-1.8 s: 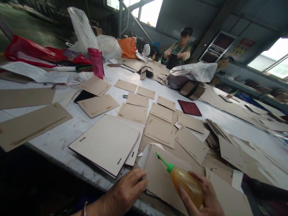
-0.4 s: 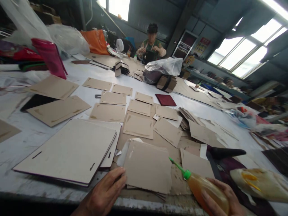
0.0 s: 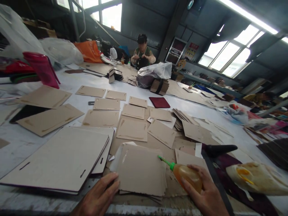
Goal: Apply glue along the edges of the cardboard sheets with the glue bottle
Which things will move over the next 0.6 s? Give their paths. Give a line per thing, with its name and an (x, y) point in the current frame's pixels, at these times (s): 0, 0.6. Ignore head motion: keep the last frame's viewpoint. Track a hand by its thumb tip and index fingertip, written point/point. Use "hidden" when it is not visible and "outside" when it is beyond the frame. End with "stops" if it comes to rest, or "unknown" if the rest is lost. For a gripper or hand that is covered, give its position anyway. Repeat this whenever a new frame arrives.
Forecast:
amber glue bottle with green nozzle: (187, 176) (196, 188)
right hand: (186, 176)/(188, 168) (192, 189)/(196, 178)

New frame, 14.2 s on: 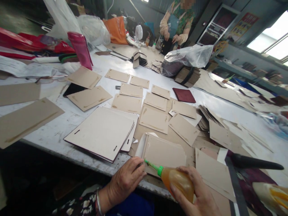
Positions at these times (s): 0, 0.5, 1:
amber glue bottle with green nozzle: (177, 182) (222, 202) (218, 189)
right hand: (175, 182)/(177, 172) (220, 199)/(225, 194) (214, 189)/(219, 180)

